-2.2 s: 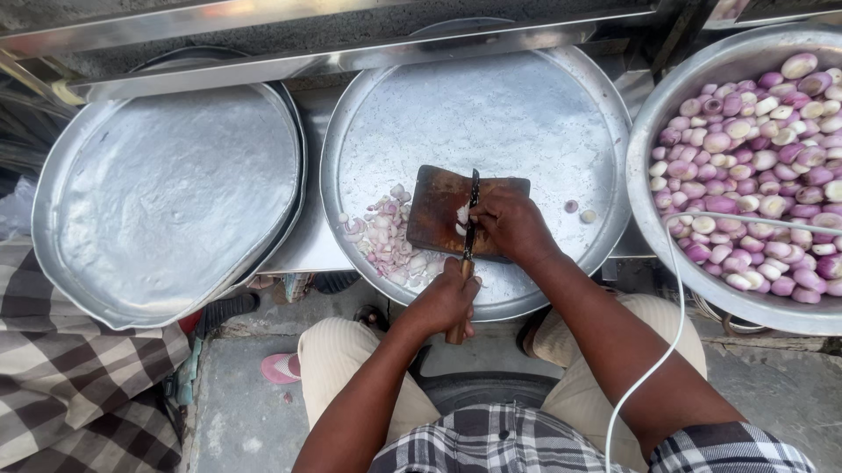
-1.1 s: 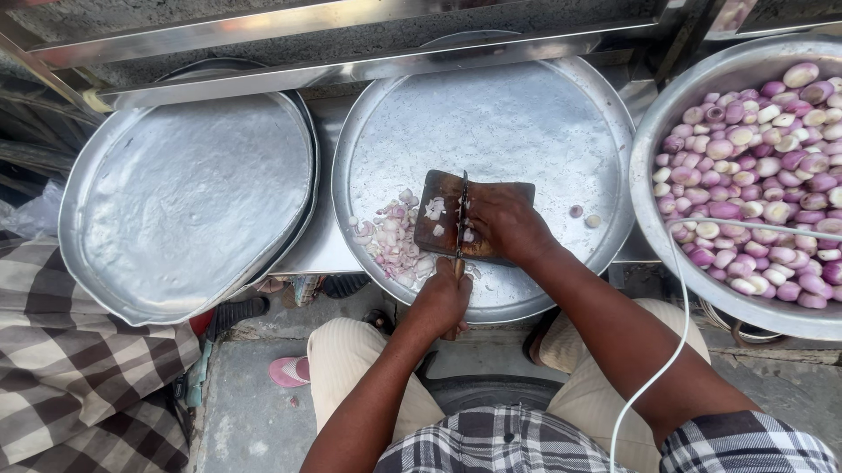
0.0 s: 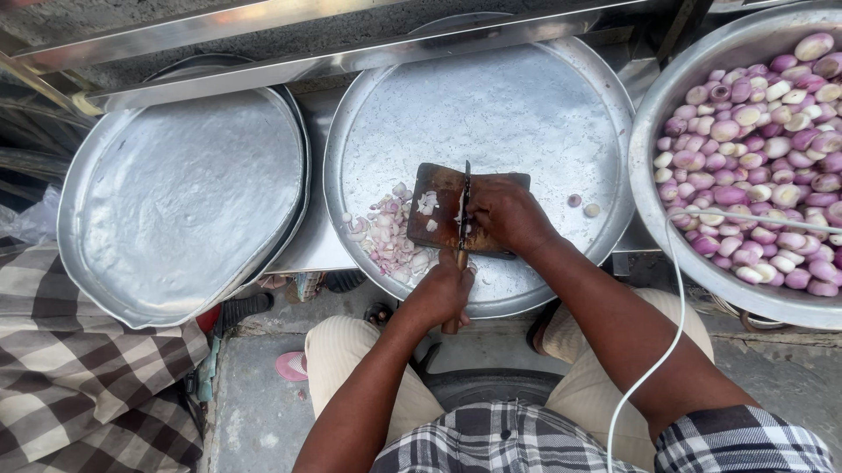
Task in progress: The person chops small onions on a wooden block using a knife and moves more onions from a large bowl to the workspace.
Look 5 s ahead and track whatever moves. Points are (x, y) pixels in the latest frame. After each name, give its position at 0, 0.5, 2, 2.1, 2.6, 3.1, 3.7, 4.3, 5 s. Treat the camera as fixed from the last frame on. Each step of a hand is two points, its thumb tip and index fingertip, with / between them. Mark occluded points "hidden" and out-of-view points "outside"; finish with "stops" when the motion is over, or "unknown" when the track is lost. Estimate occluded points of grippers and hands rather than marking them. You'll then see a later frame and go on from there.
wooden-handled knife: (462, 244) (463, 244) (435, 265) (458, 270) (463, 258) (468, 243) (467, 240) (471, 244) (476, 250)
small peeled onion: hidden hidden (549, 201) (526, 190) (485, 206) (479, 209) stops
left hand: (473, 271)/(451, 260) (474, 272)/(455, 265) (449, 293)/(439, 297) (464, 302)/(454, 307) (473, 289)/(461, 279) (472, 278)/(457, 266) (477, 273)/(459, 253) (481, 274)/(461, 251) (488, 277)/(479, 268)
right hand: (473, 213)/(472, 210) (472, 213)/(470, 207) (538, 202)/(545, 196) (522, 197)/(526, 185) (483, 207)/(490, 202) (480, 206)/(481, 202) stops

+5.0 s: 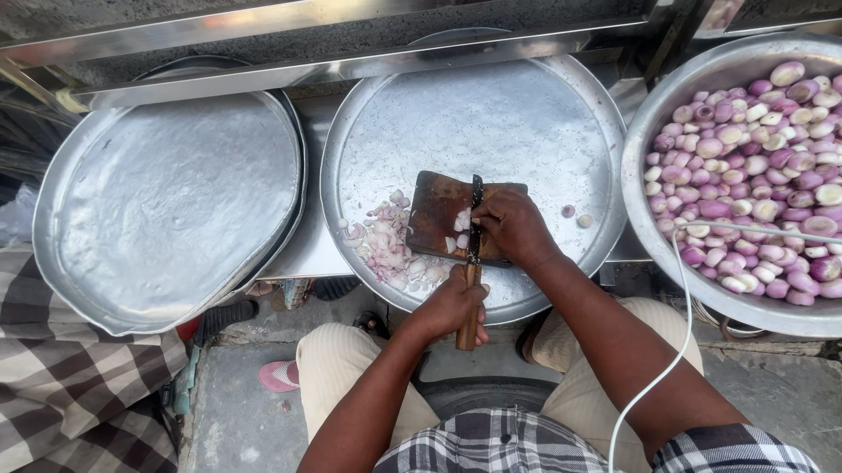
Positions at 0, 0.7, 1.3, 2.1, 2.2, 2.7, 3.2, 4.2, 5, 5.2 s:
wooden-handled knife: (472, 260) (466, 250) (456, 251) (445, 298) (428, 286) (453, 269) (451, 263) (455, 252) stops
small peeled onion: hidden hidden (530, 199) (527, 213) (501, 214) (469, 215) (464, 219) stops
left hand: (484, 287)/(474, 278) (473, 280)/(451, 260) (466, 277)/(454, 270) (452, 327)/(440, 322) (440, 319)/(428, 317) (465, 297)/(453, 296) (465, 281)/(453, 290) (462, 278)/(438, 267) (466, 276)/(446, 269) (468, 277)/(451, 275)
right hand: (477, 219)/(476, 214) (478, 225)/(476, 221) (504, 201)/(502, 194) (526, 224)/(533, 212) (504, 224)/(507, 211) (466, 217)/(467, 203) (470, 222)/(463, 204) (471, 218)/(468, 213) stops

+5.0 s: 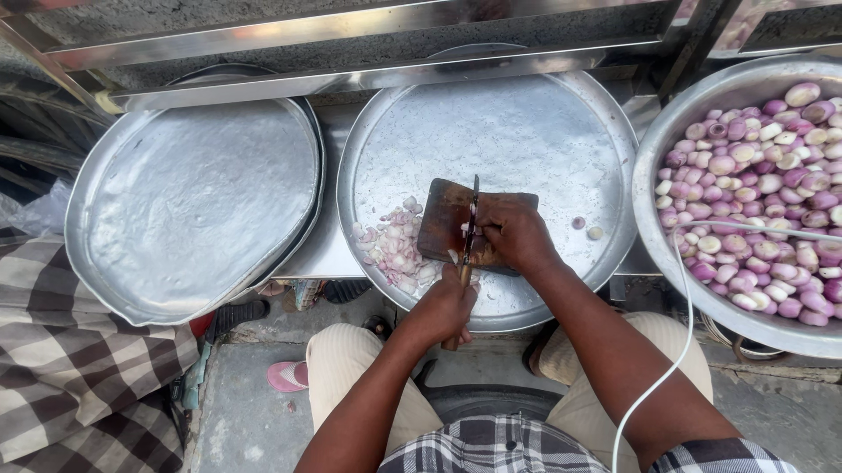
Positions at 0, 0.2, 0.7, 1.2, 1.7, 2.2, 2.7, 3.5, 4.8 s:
wooden-handled knife: (467, 259) (471, 263) (473, 259) (463, 259) (467, 263) (470, 267) (476, 263) (444, 304) (471, 252)
small peeled onion: hidden hidden hidden hidden hidden hidden hidden (480, 301) (475, 228)
left hand: (476, 283)/(457, 276) (478, 284)/(461, 282) (481, 287)/(466, 278) (467, 285)/(450, 277) (477, 284)/(456, 280) (480, 290)/(463, 289) (488, 290)/(475, 283) (453, 333)/(437, 323) (480, 283)/(463, 273)
right hand: (483, 225)/(481, 220) (482, 227)/(478, 221) (482, 228)/(479, 220) (480, 227)/(479, 224) (486, 227)/(485, 224) (486, 230)/(485, 226) (485, 227)/(482, 222) (486, 309)/(482, 296) (487, 230)/(487, 220)

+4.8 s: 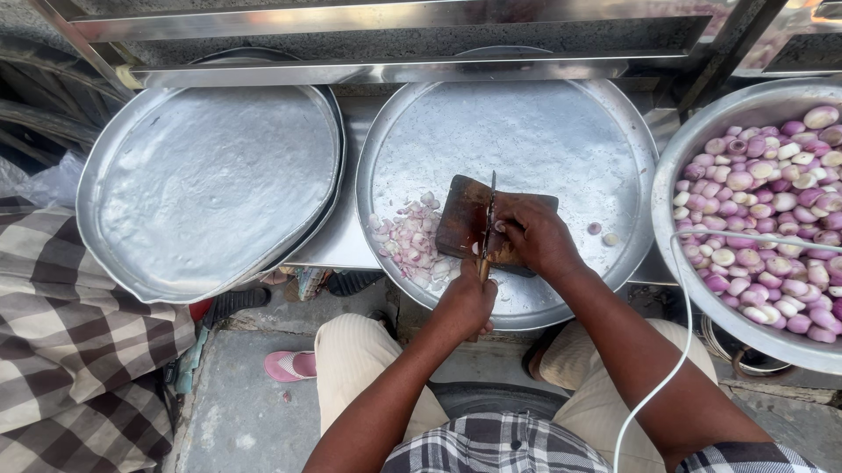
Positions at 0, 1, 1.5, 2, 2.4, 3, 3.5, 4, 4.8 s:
wooden-handled knife: (484, 252) (489, 260) (491, 264) (489, 261) (480, 254) (487, 260) (440, 270) (456, 296) (476, 276)
small purple onion: (593, 229) (593, 229) (593, 229) (593, 229) (593, 229) (593, 229) (591, 233) (589, 238) (503, 233)
left hand: (492, 283)/(475, 272) (493, 288)/(475, 278) (497, 289)/(480, 283) (498, 288)/(486, 283) (485, 283)/(468, 275) (498, 287)/(482, 276) (453, 296)/(440, 296) (466, 321)/(452, 316) (483, 302)/(471, 298)
right hand: (502, 230)/(502, 221) (506, 228)/(503, 219) (504, 232)/(501, 225) (502, 229)/(500, 223) (504, 228)/(502, 224) (501, 228)/(498, 224) (608, 240)/(601, 228) (607, 248)/(600, 238) (505, 237)/(505, 228)

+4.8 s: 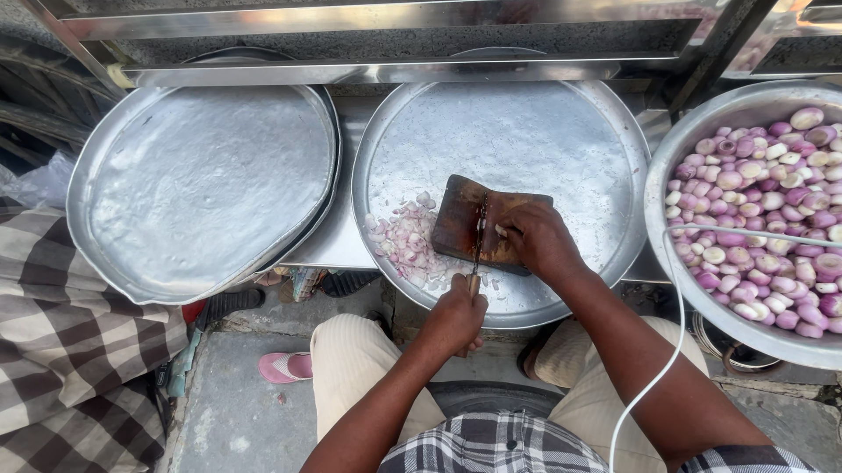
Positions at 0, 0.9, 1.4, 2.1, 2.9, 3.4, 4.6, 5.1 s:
wooden-handled knife: (475, 272) (491, 260) (489, 258) (485, 261) (481, 259) (483, 263) (472, 283) (491, 254)
left hand: (482, 297)/(470, 293) (495, 284)/(475, 278) (495, 284)/(477, 280) (496, 288)/(482, 287) (488, 284)/(471, 278) (493, 288)/(478, 278) (482, 309)/(469, 307) (498, 280)/(478, 275)

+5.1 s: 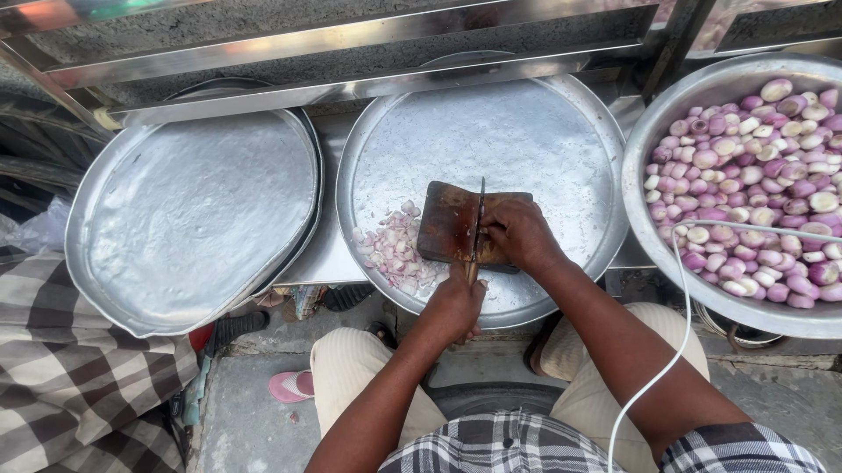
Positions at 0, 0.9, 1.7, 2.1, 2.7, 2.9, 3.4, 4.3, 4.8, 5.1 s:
wooden-handled knife: (474, 258) (468, 261) (454, 259) (460, 260) (461, 268) (463, 263) (425, 279) (449, 294) (460, 273) (465, 255)
left hand: (482, 283)/(464, 280) (479, 287)/(464, 284) (464, 281)/(449, 280) (467, 283)/(452, 281) (471, 291)/(453, 283) (477, 287)/(463, 283) (443, 300)/(429, 304) (457, 318)/(448, 318) (470, 296)/(459, 294) (476, 281)/(456, 273)
right hand: (485, 229)/(485, 225) (482, 229)/(480, 225) (470, 226)/(468, 219) (475, 226)/(471, 222) (474, 228)/(473, 224) (473, 227)/(470, 221) (551, 254)/(549, 239) (492, 240)/(478, 225) (483, 238)/(486, 228) (482, 236)/(480, 231)

